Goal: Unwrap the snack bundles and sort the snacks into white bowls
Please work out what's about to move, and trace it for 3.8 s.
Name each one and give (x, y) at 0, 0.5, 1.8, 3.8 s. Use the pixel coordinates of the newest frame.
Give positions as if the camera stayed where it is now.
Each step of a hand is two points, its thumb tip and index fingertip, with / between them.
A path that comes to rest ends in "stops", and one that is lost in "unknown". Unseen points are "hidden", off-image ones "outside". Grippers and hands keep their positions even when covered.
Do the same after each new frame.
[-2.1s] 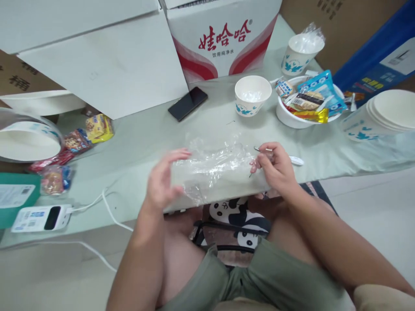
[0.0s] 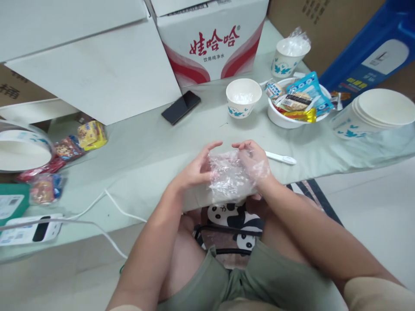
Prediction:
clear plastic wrap: (232, 175) (211, 167) (229, 155) (243, 81)
left hand: (222, 171)/(224, 147) (210, 158)/(208, 156) (227, 155)/(214, 143) (232, 79)/(235, 77)
right hand: (236, 156)/(240, 152) (248, 150)/(244, 140) (232, 152)/(237, 144) (251, 137)/(249, 132)

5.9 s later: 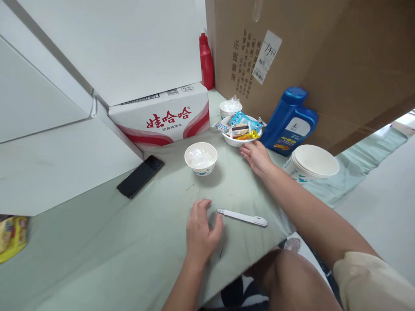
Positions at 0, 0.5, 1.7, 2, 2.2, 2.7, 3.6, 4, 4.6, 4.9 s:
round white bowl of snacks: (241, 131) (245, 127) (236, 120) (229, 111) (226, 113) (228, 117) stops
square white bowl: outside outside outside outside outside outside outside hidden (148, 219) (166, 205)
left hand: (215, 214)/(212, 203) (215, 215)/(213, 205) (214, 215)/(214, 205) (215, 216)/(215, 205) (214, 217)/(214, 208) (82, 283)/(83, 269) outside outside (123, 240)/(129, 232) (164, 237)/(166, 224)
right hand: (245, 145)/(248, 142) (222, 136)/(217, 128) (236, 135)/(239, 119) (228, 125)/(231, 113) (231, 129)/(233, 117) (103, 278)/(127, 270) outside unknown

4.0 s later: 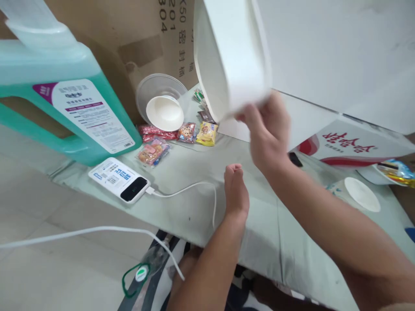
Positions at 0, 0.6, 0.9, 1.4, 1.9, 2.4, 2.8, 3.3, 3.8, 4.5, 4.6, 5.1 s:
square white bowl: (230, 56) (323, 196) (326, 197) (323, 198) (320, 193) stops
yellow snack packet bundle: (207, 133) (207, 133) (207, 133) (207, 133) (207, 133) (216, 142) (357, 215) (316, 211) (327, 249) (317, 240) (316, 239) (324, 241)
white utility knife: (376, 270) (376, 270) (376, 270) (376, 270) hidden hidden hidden (371, 259) (402, 274) (352, 265) (357, 273) (375, 263)
left hand: (238, 172)/(240, 170) (307, 195)/(302, 192) (318, 216)/(315, 208) (324, 217)/(316, 201) (295, 200)/(279, 174) (265, 180)/(257, 164) (321, 207)/(307, 192) (349, 232)/(312, 190) (338, 256)/(324, 221) (322, 246)/(316, 224) (318, 244)/(314, 221) (328, 247)/(321, 236)
right hand: (251, 113)/(238, 109) (358, 234)/(360, 220) (361, 212)/(372, 197) (381, 238)/(394, 226) (251, 172)/(249, 160) (221, 155)/(213, 145) (368, 239)/(364, 218) (375, 264)/(374, 252) (395, 280)/(384, 270) (349, 270)/(330, 253) (357, 282)/(335, 262) (362, 261)/(355, 246)

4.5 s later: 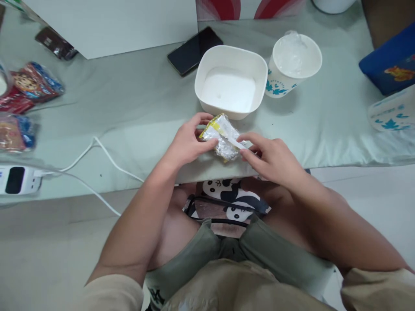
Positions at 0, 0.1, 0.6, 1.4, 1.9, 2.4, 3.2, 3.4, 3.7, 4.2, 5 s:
yellow snack packet bundle: (222, 137) (222, 138) (225, 136) (225, 129) (227, 135) (225, 135) (221, 133) (227, 131) (237, 121) (257, 113) (217, 87)
clear plastic wrap: hidden hidden hidden (192, 124) (203, 137) (206, 145) (198, 144) (198, 146) (199, 144) stops
white utility knife: (239, 145) (245, 150) (278, 129) (292, 134) stops
left hand: (217, 142)/(216, 122) (215, 142)/(214, 121) (221, 140)/(215, 132) (165, 124)/(163, 132) (202, 135)/(199, 127) (199, 137)/(190, 148) (195, 123)/(190, 131) (189, 121)/(186, 131) (183, 123)/(178, 129) (170, 122)/(166, 122) (150, 117)/(164, 116)
right hand: (241, 151)/(235, 143) (249, 156)/(242, 149) (273, 133)/(270, 123) (266, 141)/(265, 141) (245, 146)/(241, 136) (237, 148)/(230, 150) (225, 156)/(221, 131) (231, 151)/(227, 116) (236, 136)/(239, 112) (238, 129)/(246, 107) (237, 134)/(245, 121)

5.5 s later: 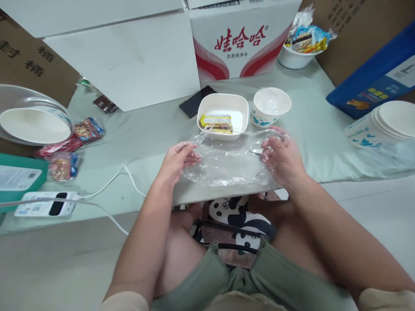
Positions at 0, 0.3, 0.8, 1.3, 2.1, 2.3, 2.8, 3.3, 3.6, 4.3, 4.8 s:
clear plastic wrap: (228, 160) (231, 159) (233, 162) (235, 158) (230, 158) (232, 157) (216, 169) (222, 169) (221, 167) (221, 168) (219, 157)
left hand: (197, 144)/(194, 147) (190, 151)/(191, 147) (199, 150)/(197, 149) (194, 150)/(185, 141) (199, 153)/(190, 138) (197, 158)/(191, 143) (188, 171)/(194, 145) (205, 161)/(213, 152) (216, 156)/(214, 153) (203, 149)/(206, 141) (214, 157)/(203, 138)
right hand: (259, 139)/(265, 136) (264, 141)/(270, 138) (269, 140)/(266, 142) (270, 143)/(274, 140) (265, 150)/(270, 138) (270, 153)/(271, 136) (219, 156)/(216, 123) (224, 154)/(235, 152) (226, 156)/(231, 150) (233, 155)/(239, 160) (253, 146)/(252, 142)

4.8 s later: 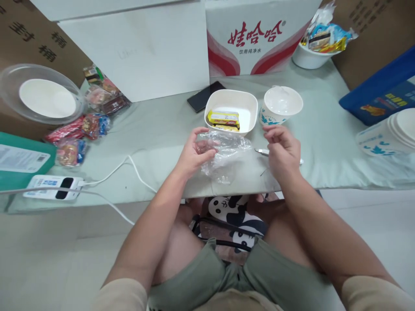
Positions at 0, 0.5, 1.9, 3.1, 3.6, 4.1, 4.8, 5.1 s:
clear plastic wrap: (224, 154) (224, 154) (238, 155) hidden hidden hidden hidden hidden
left hand: (220, 153)/(209, 133) (220, 154)/(200, 120) (207, 143)/(201, 141) (208, 144)/(208, 149) (198, 134)/(199, 140) (191, 130)/(193, 135) (195, 132)/(196, 137) (188, 136)/(190, 134)
right hand: (260, 145)/(259, 140) (243, 149)/(246, 129) (240, 156)/(242, 154) unknown

